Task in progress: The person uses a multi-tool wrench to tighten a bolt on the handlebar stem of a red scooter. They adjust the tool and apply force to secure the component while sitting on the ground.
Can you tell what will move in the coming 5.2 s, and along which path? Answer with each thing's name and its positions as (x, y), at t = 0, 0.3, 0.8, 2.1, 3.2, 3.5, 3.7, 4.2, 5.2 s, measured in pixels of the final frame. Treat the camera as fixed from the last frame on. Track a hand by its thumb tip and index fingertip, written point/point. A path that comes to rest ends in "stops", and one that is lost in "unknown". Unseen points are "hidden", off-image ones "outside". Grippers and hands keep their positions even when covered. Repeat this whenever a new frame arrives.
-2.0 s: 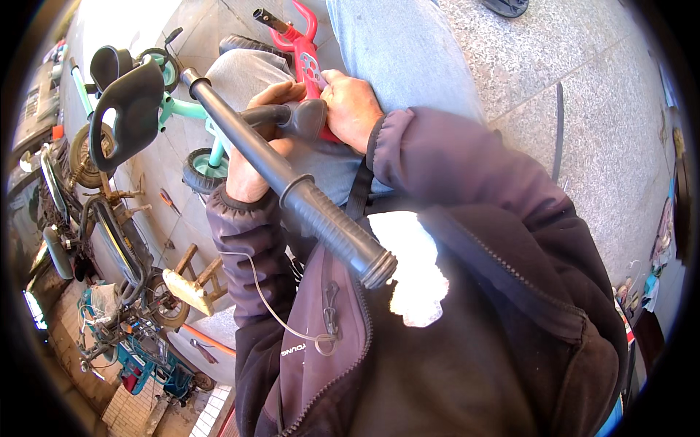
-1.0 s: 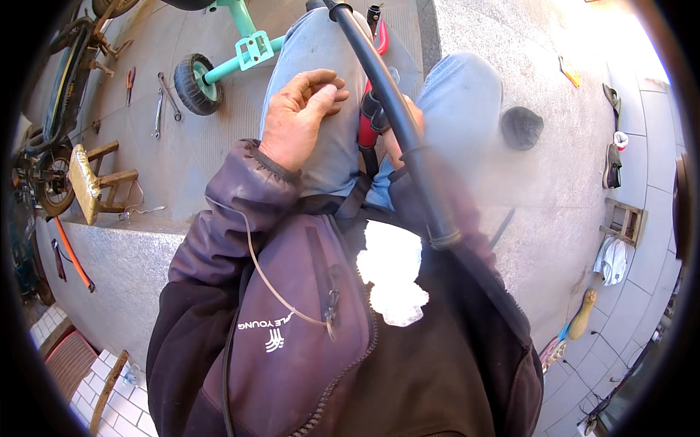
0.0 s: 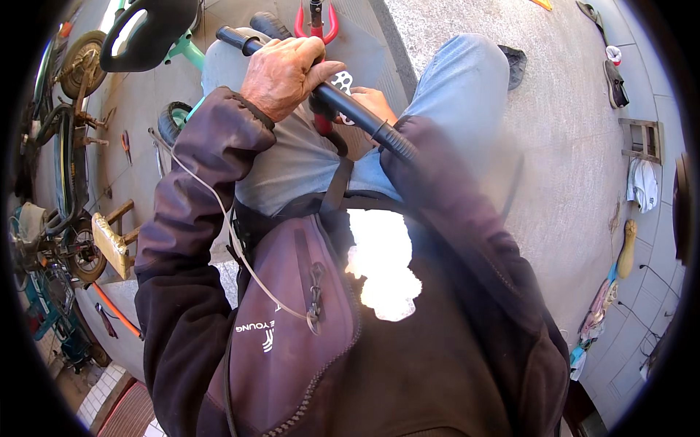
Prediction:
flat silver multi-tool wrench: (343, 92) (348, 99) (350, 83) (367, 87) (357, 95) (359, 94) (360, 93) (348, 81) (347, 84)
left hand: (342, 74)/(316, 59) (344, 58)/(316, 55) (322, 61)/(300, 58) (368, 328)/(410, 299) (332, 135)/(323, 117) (325, 118)/(311, 94) (325, 112)/(315, 88) (336, 106)/(312, 100) (335, 108)/(313, 97)
right hand: (338, 94)/(335, 98) (352, 95)/(343, 86) (358, 76)/(350, 73) (359, 76)/(356, 81) (351, 81)/(346, 84) (351, 85)/(348, 84) (351, 85)/(349, 85) (344, 72)/(341, 75) (342, 79)/(341, 77)

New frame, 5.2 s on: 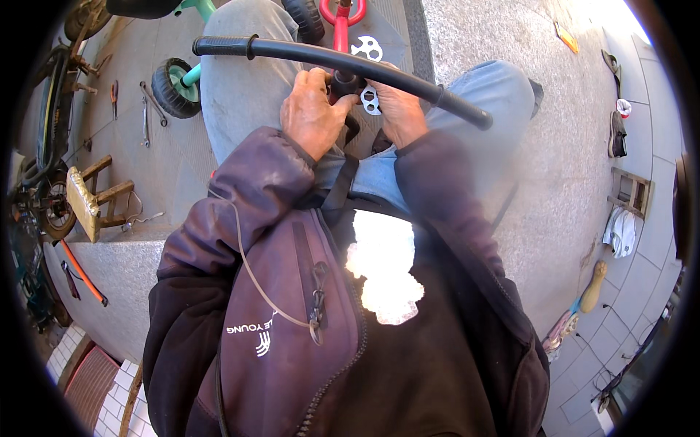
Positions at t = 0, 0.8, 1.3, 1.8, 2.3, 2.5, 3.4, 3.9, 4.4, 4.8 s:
red scooter frame with black handlebar: (342, 87) (342, 85) (338, 79) (320, 88) (298, 82) (299, 86) (253, 85) (242, 118) (246, 116) (253, 114)
flat silver multi-tool wrench: (369, 76) (372, 76) (368, 62) (358, 76) (357, 70) (342, 69) (337, 147) (352, 195) (342, 198) (280, 134)
left hand: (351, 99)/(331, 83) (355, 92)/(341, 72) (354, 77)/(340, 63) (313, 63)/(304, 62) (225, 45)/(229, 38) (214, 55)/(225, 46) (151, 56)/(196, 31) (142, 99)/(185, 64) (155, 86)/(201, 73) (155, 83)/(198, 71)
right hand: (365, 71)/(364, 68) (371, 66)/(365, 68) (369, 58)/(356, 55) (358, 68)/(350, 71) (358, 69)/(348, 64) (346, 72)/(335, 65) (339, 174)/(329, 164) (336, 223)/(346, 201) (327, 225)/(342, 205) (333, 155)/(337, 138)

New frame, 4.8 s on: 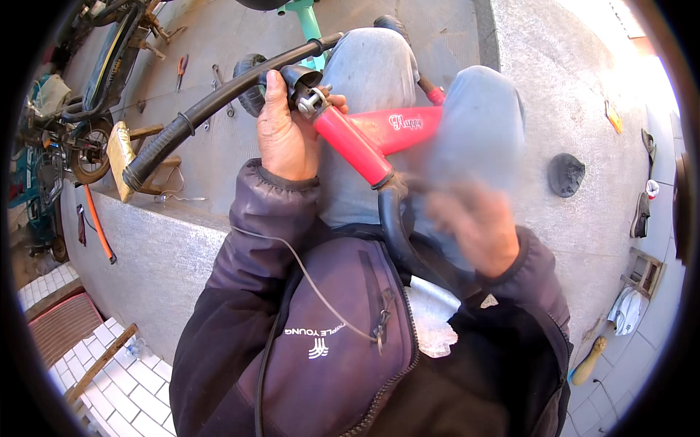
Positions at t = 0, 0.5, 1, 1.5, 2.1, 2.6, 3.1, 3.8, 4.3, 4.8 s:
flat silver multi-tool wrench: (384, 171) (332, 78) (359, 73) (342, 74) (336, 65) (346, 62) (351, 62) (397, 76) (396, 82) (388, 106)
left hand: (266, 75)/(311, 81) (269, 77)/(306, 67) (270, 81)/(310, 77) (263, 81)/(301, 67) (263, 81)/(301, 65) (264, 82)/(305, 71) (299, 101)/(325, 91) (290, 103)/(317, 95) (276, 105)/(305, 94) (282, 106)/(313, 93)
right hand: (426, 203)/(430, 188) (305, 114)/(341, 95) (346, 85)/(355, 95) (327, 88)/(320, 94) (320, 95)/(323, 81) (321, 98)/(333, 82) (323, 95)/(337, 83) (375, 86)/(375, 90) (381, 91)/(379, 99) (390, 111)/(373, 108)

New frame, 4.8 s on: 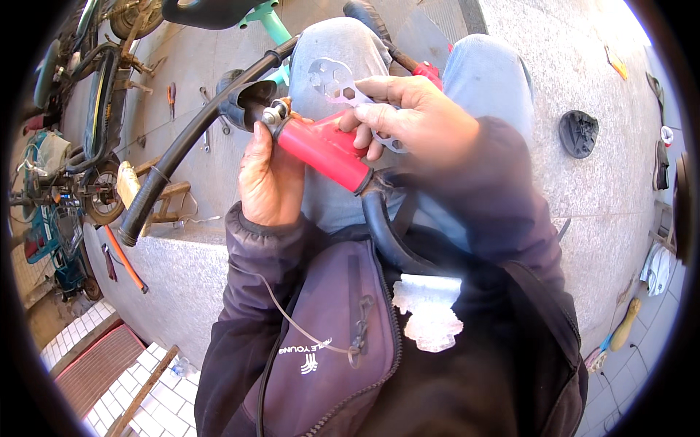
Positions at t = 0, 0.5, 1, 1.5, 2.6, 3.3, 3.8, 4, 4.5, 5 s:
flat silver multi-tool wrench: (357, 102) (347, 100) (330, 87) (317, 76) (344, 100) (333, 68) (310, 58) (317, 65) (340, 101) (336, 105)
right hand: (358, 108)/(343, 106) (360, 99)/(345, 92) (348, 75)/(326, 88) (334, 63)/(342, 86) (349, 110)/(336, 102) (336, 62)/(345, 77) (322, 52)/(340, 70) (336, 55)/(354, 75) (346, 115)/(346, 110) (345, 117)/(341, 108)

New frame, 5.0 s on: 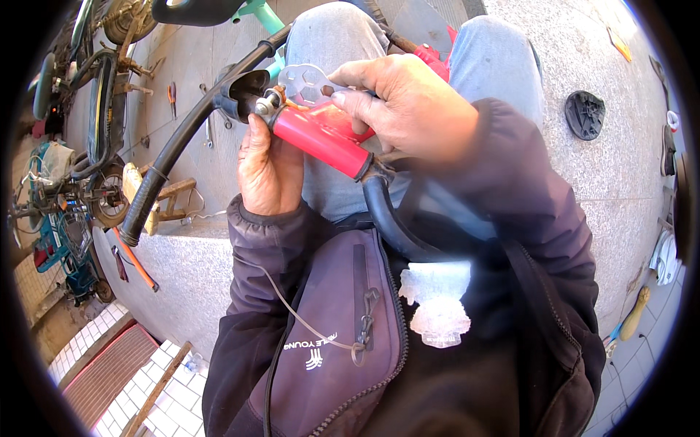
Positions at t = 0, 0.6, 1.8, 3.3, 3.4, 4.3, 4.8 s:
flat silver multi-tool wrench: (330, 90) (317, 89) (309, 47) (288, 70) (293, 66) (320, 91) (317, 93)
right hand: (339, 101)/(336, 93) (330, 94)/(325, 87) (291, 73)/(286, 68) (274, 91)/(293, 96) (278, 84)/(298, 89) (327, 97)/(338, 90) (324, 103)/(338, 93)

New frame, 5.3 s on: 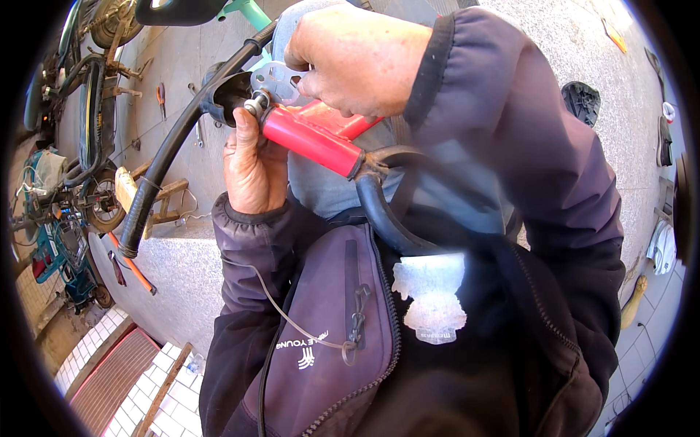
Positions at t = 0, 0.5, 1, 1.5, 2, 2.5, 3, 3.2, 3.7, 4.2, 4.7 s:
red scooter frame with black handlebar: (314, 137) (311, 136) (316, 136) (310, 136) (288, 132) (312, 138) (312, 136) (322, 131) (316, 135) stops
flat silver multi-tool wrench: (291, 82) (276, 59) (314, 78) (300, 86) (281, 90) (287, 81) (275, 51) (326, 17) (313, 84) (300, 87) (289, 78)
right hand: (318, 84)/(323, 72) (309, 57)/(317, 49) (324, 75)/(326, 65) (311, 94)/(324, 85) (302, 112)/(311, 104) (305, 89)/(315, 79) (277, 44)/(292, 38) (309, 24)/(333, 28) (318, 85)/(324, 76) (307, 94)/(318, 85) (314, 74)/(317, 64)

